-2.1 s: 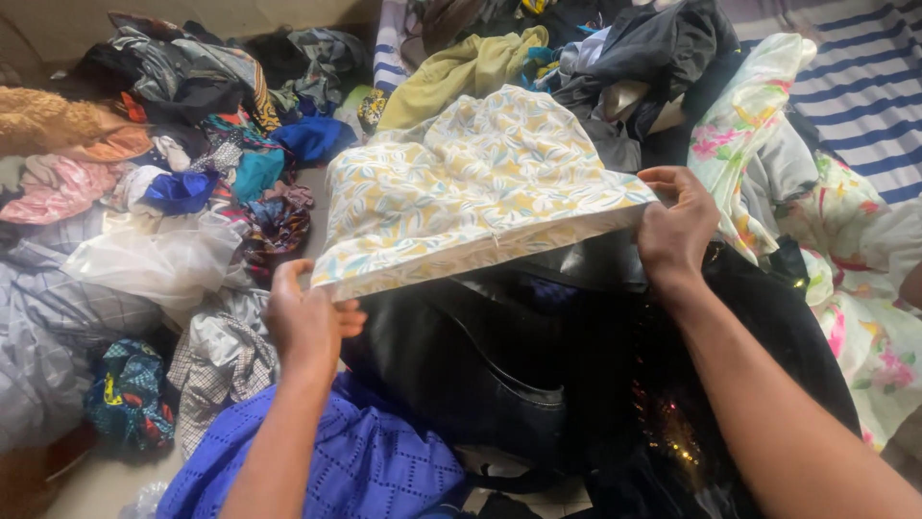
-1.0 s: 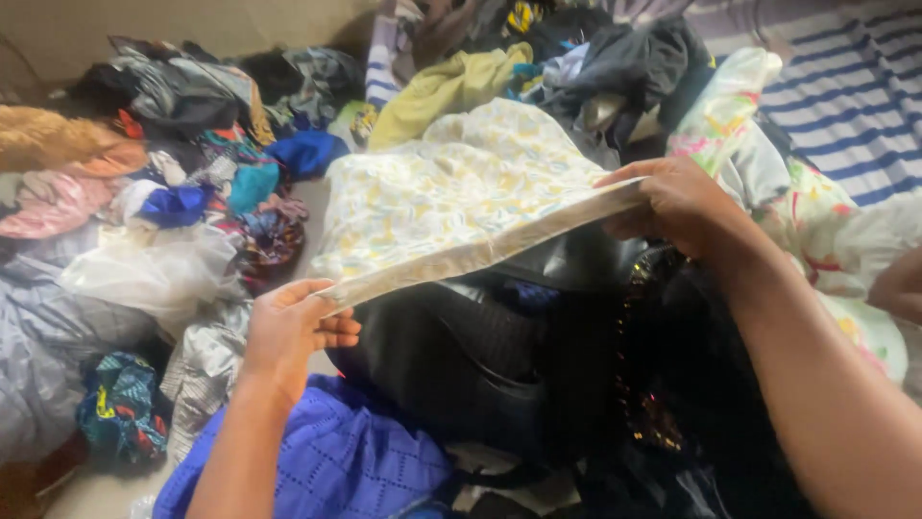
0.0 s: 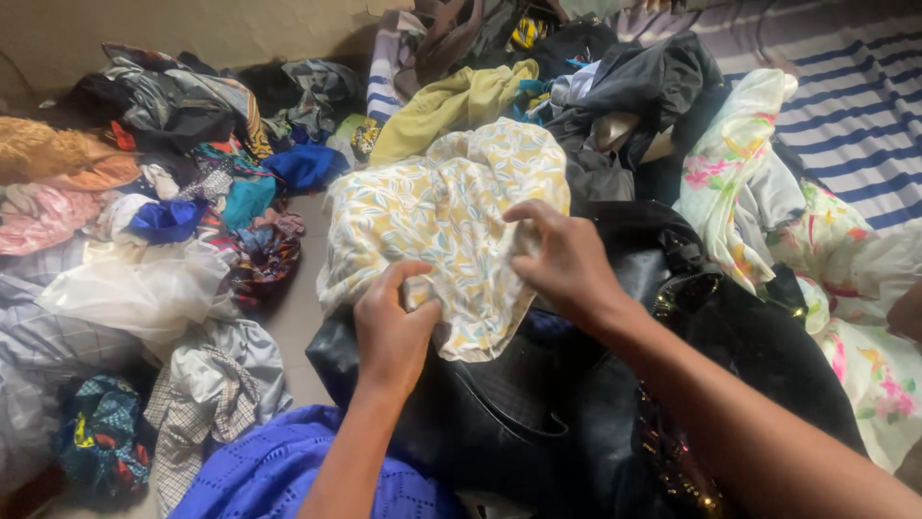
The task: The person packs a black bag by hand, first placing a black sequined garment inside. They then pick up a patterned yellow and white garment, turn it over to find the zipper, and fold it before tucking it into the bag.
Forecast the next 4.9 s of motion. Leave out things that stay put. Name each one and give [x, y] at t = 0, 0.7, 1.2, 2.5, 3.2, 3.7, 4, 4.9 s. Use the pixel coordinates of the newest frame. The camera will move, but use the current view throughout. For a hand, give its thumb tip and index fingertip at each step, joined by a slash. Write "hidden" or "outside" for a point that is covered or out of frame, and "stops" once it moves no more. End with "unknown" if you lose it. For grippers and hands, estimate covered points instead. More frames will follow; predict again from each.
yellow and white leaf-patterned garment: [449, 231] [430, 218] [426, 214] [423, 213] [421, 210] [422, 215] [428, 210] [412, 239]
left hand: [432, 301]/[422, 270] [454, 293]/[429, 297] [440, 281]/[438, 276] [432, 287]/[441, 285] [442, 304]/[442, 294] [406, 307]/[393, 268] [360, 299]/[363, 277] [280, 225]/[286, 244]
right hand: [518, 258]/[509, 214] [459, 285]/[464, 267] [455, 287]/[453, 268] [441, 312]/[445, 277] [450, 299]/[451, 277] [445, 298]/[443, 280] [454, 293]/[445, 277] [451, 330]/[437, 314]

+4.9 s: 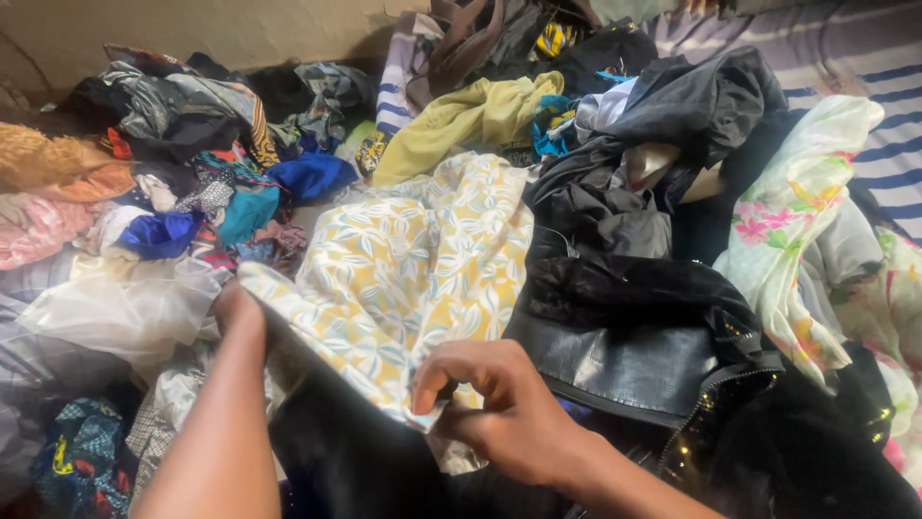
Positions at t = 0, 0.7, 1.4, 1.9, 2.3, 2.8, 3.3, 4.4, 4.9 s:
yellow and white leaf-patterned garment: [418, 281] [473, 215] [476, 230] [467, 221] [462, 220] [463, 217] [467, 201] [391, 44] [339, 75]
left hand: [278, 250]/[286, 269] [498, 75]/[508, 38] [419, 230]/[389, 255] [427, 313]/[408, 311] [431, 330]/[423, 296] [437, 318]/[434, 298] [460, 339]/[426, 316] outside outside
right hand: [447, 428]/[430, 411] [466, 397]/[449, 376] [441, 352]/[449, 347] [432, 368]/[439, 352] [461, 378]/[442, 362] [445, 328]/[434, 271] [477, 288]/[475, 264] outside [377, 9]/outside

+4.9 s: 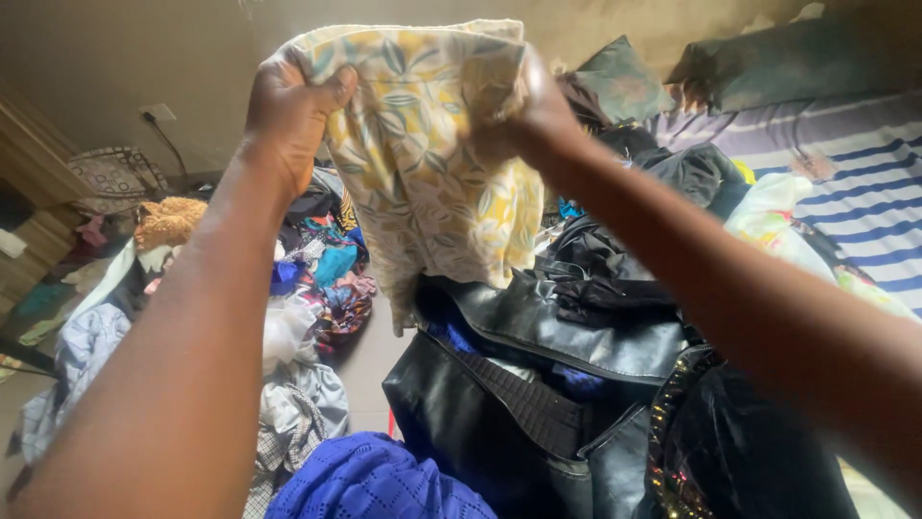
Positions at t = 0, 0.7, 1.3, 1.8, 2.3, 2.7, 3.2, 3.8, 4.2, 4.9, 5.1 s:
yellow and white leaf-patterned garment: [439, 166] [459, 136] [459, 219] [470, 303] [416, 108] [489, 301] [527, 396] [521, 375] [520, 401] [545, 470] [535, 438]
left hand: [355, 75]/[353, 46] [338, 50]/[320, 36] [402, 176]/[386, 152] [416, 293]/[424, 292] [398, 75]/[389, 64] [463, 384]/[456, 363] outside [487, 466]/[483, 459] outside/[504, 518] outside [473, 514]/[494, 499]
right hand: [471, 128]/[493, 73] [451, 56]/[454, 47] [537, 183]/[524, 179] [514, 290]/[494, 278] [485, 62]/[453, 71] [569, 322]/[559, 330] [661, 472]/[646, 485] [633, 457]/[629, 467] [657, 483]/[611, 450] outside outside/[644, 514]

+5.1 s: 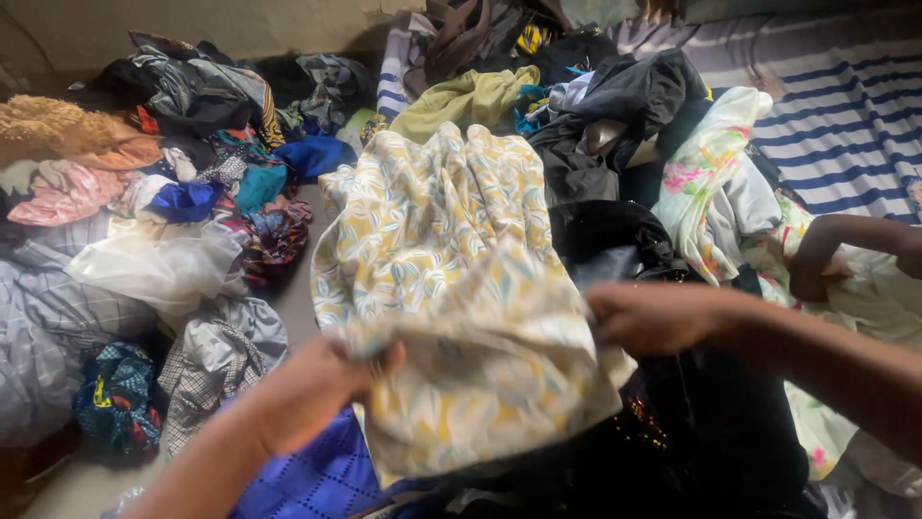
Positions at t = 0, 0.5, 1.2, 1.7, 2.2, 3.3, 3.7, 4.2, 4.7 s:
yellow and white leaf-patterned garment: [461, 296] [426, 195] [444, 248] [434, 236] [442, 242] [430, 213] [443, 219] [441, 199] [441, 208]
left hand: [401, 354]/[423, 347] [334, 68]/[338, 80] [369, 169]/[336, 170] [386, 236]/[338, 207] [351, 252]/[326, 241] [488, 260]/[470, 225] [469, 220]/[465, 201] [475, 227]/[465, 213] [461, 231]/[453, 217]
right hand: [584, 353]/[555, 354] [454, 93]/[446, 82] [462, 151]/[478, 144] [505, 207]/[527, 175] [545, 207]/[561, 199] [529, 227]/[526, 197] [528, 218]/[515, 192] [511, 211]/[505, 187] [516, 215]/[505, 191]

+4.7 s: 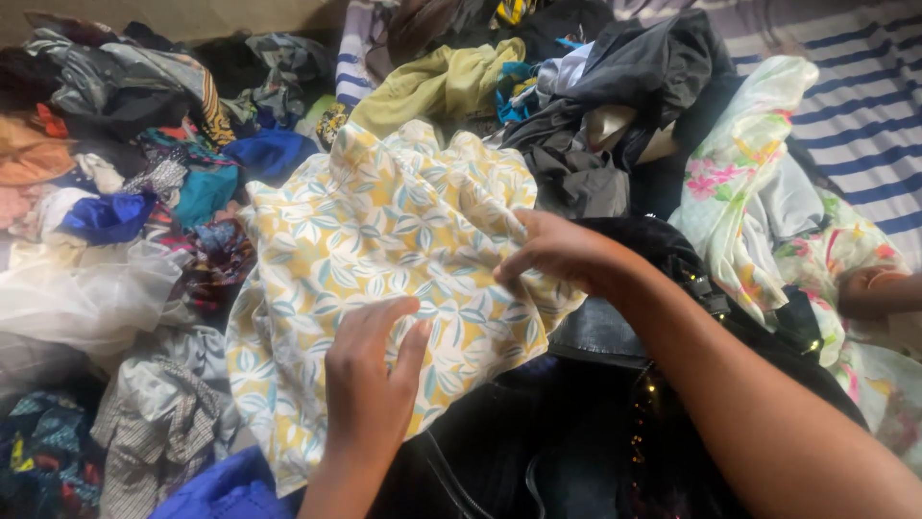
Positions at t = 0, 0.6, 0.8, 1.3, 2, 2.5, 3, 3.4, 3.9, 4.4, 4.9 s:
yellow and white leaf-patterned garment: [396, 281] [400, 290] [395, 287] [395, 286] [412, 291] [429, 272] [383, 289] [369, 290] [380, 301] [370, 293] [381, 297]
left hand: [420, 322]/[408, 303] [537, 356]/[538, 288] [502, 335]/[507, 280] [515, 330]/[511, 297] [483, 209]/[452, 163] [409, 128]/[410, 100] [303, 153]/[304, 148] [273, 182]/[246, 151] [356, 243]/[305, 202] [350, 244]/[289, 194] [370, 274]/[325, 239]
right hand: [497, 277]/[482, 240] [557, 231]/[533, 217] [552, 223]/[544, 213] [530, 247]/[515, 211] [510, 299]/[447, 259] [537, 267]/[516, 222] [489, 312]/[447, 269] [436, 390]/[409, 346] [442, 451]/[412, 440] [412, 362]/[385, 342] [456, 297]/[468, 248]

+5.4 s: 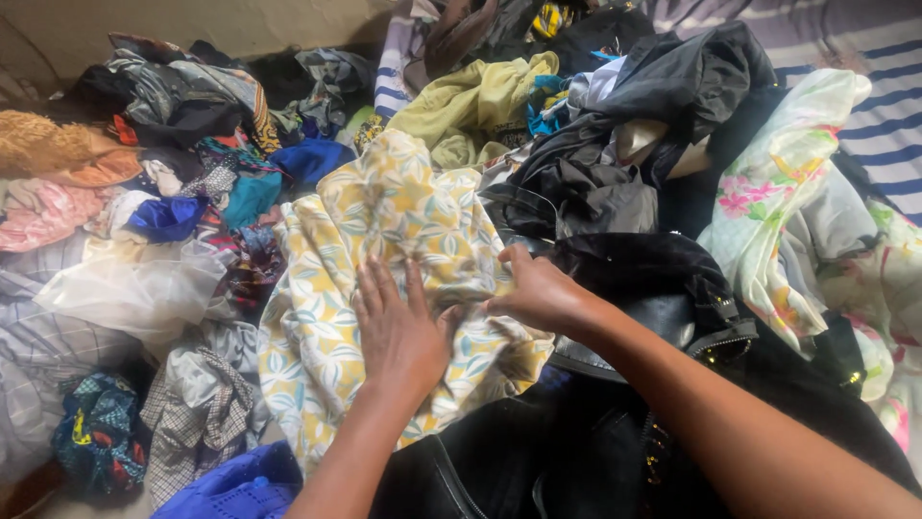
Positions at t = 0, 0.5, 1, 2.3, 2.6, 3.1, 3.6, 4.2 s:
yellow and white leaf-patterned garment: [411, 288] [411, 285] [468, 276] [462, 266] [454, 265] [441, 276] [444, 278] [444, 283]
left hand: [458, 308]/[406, 254] [449, 277]/[391, 239] [513, 256]/[478, 233] [427, 203]/[407, 210] [448, 156]/[412, 120] [380, 136]/[369, 132] [462, 219]/[445, 181] [411, 228]/[398, 200]
right hand: [486, 310]/[508, 255] [468, 283]/[460, 260] [541, 234]/[529, 199] [436, 303]/[422, 260] [444, 282]/[436, 259] [421, 313]/[447, 242] [429, 344]/[443, 265] [450, 277]/[464, 247]

